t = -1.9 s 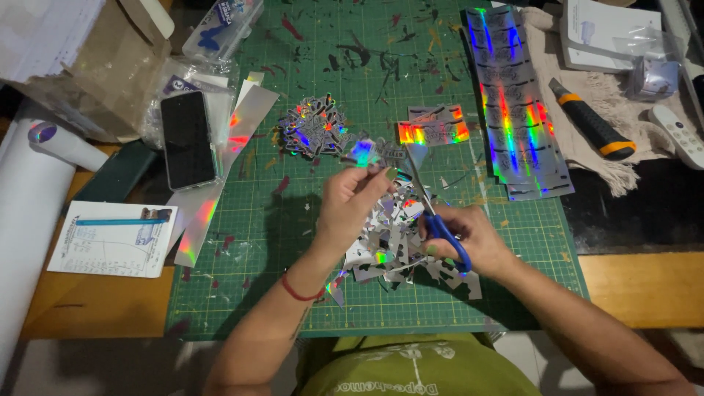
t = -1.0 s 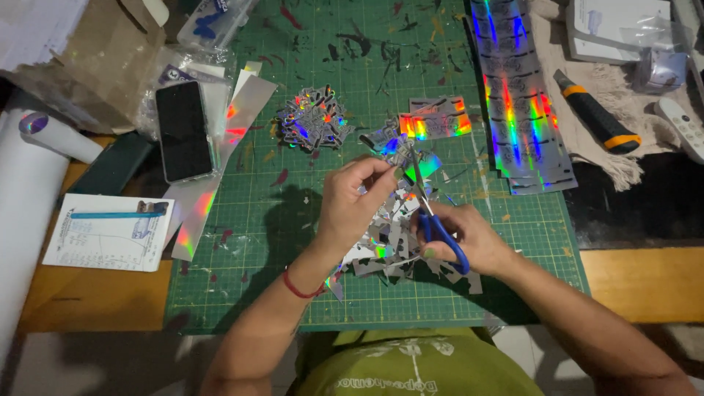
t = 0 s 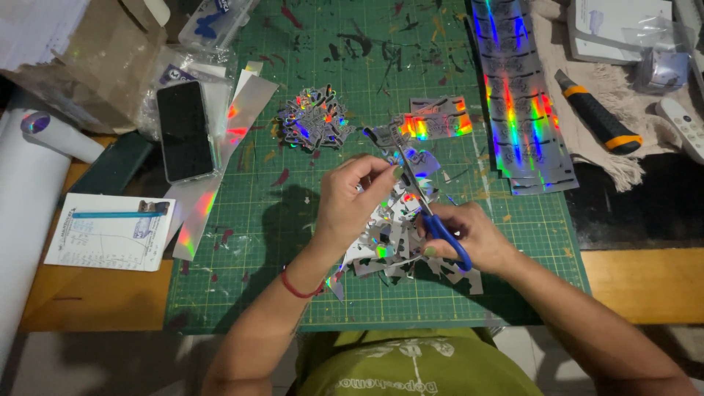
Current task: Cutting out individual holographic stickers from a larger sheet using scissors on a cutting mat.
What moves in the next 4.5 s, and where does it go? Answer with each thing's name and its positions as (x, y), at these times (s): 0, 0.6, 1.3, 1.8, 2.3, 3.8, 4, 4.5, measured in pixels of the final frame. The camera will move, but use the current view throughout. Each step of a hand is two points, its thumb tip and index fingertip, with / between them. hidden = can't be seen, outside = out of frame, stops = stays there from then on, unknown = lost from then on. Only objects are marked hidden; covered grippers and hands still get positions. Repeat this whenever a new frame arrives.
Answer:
blue-handled scissors: (427, 210) (438, 212) (441, 208) (434, 210) (432, 211) stops
holographic sticker piece: (396, 150) (389, 162) (396, 178) (383, 176) (376, 176) (387, 178) (384, 179) (377, 180)
left hand: (400, 172)/(395, 180) (407, 184)/(405, 200) (410, 195)/(404, 214) (397, 193)/(392, 205) (389, 191)/(382, 205) (407, 190)/(399, 209) (394, 193)/(384, 212) (392, 196)/(380, 215)
right hand: (419, 252)/(423, 240) (427, 251)/(420, 236) (434, 247)/(418, 231) (434, 255)/(433, 245) (428, 252)/(426, 242) (429, 254)/(419, 241) stops

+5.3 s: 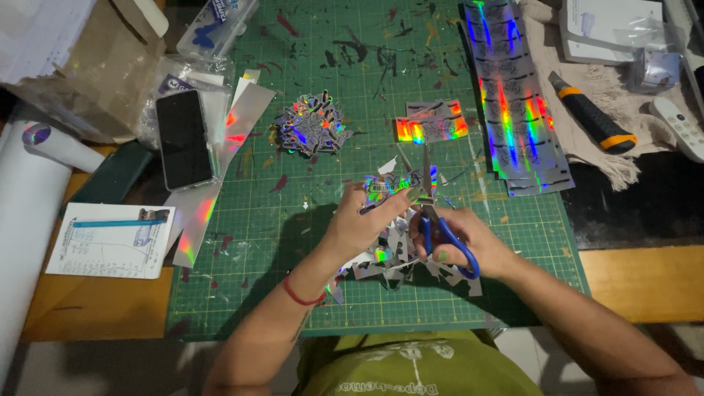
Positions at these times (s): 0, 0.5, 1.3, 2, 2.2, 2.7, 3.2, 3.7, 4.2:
holographic sticker piece: (391, 187) (381, 187) (395, 189) (402, 196) (403, 196) (401, 195) (393, 197) (401, 198) (417, 198)
left hand: (401, 202)/(390, 222) (396, 202)/(383, 222) (392, 184)/(394, 191) (399, 188)/(399, 195) (399, 187)/(400, 195) (398, 191)/(396, 197) (394, 193)/(389, 201) (398, 191)/(400, 198) (410, 195)/(410, 205)
right hand: (430, 257)/(415, 246) (432, 261)/(426, 247) (430, 250)/(437, 240) (437, 255)/(417, 246) (437, 253)/(418, 244) (430, 256)/(422, 245) (430, 257)/(429, 246) (425, 251)/(426, 243) (428, 256)/(423, 253)

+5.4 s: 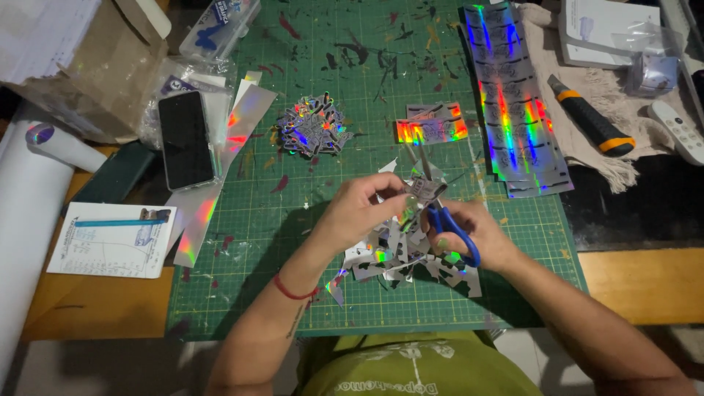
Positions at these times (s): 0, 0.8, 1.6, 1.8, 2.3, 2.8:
blue-handled scissors: (437, 206) (435, 207) (433, 209) (433, 209) (426, 216) (434, 211)
holographic sticker piece: (416, 190) (385, 173) (391, 184) (391, 183) (379, 188) (396, 191)
left hand: (407, 206)/(410, 204) (384, 166)/(379, 169) (390, 178)/(385, 194) (390, 178)/(387, 192) (374, 184)/(366, 202) (396, 190)/(395, 196)

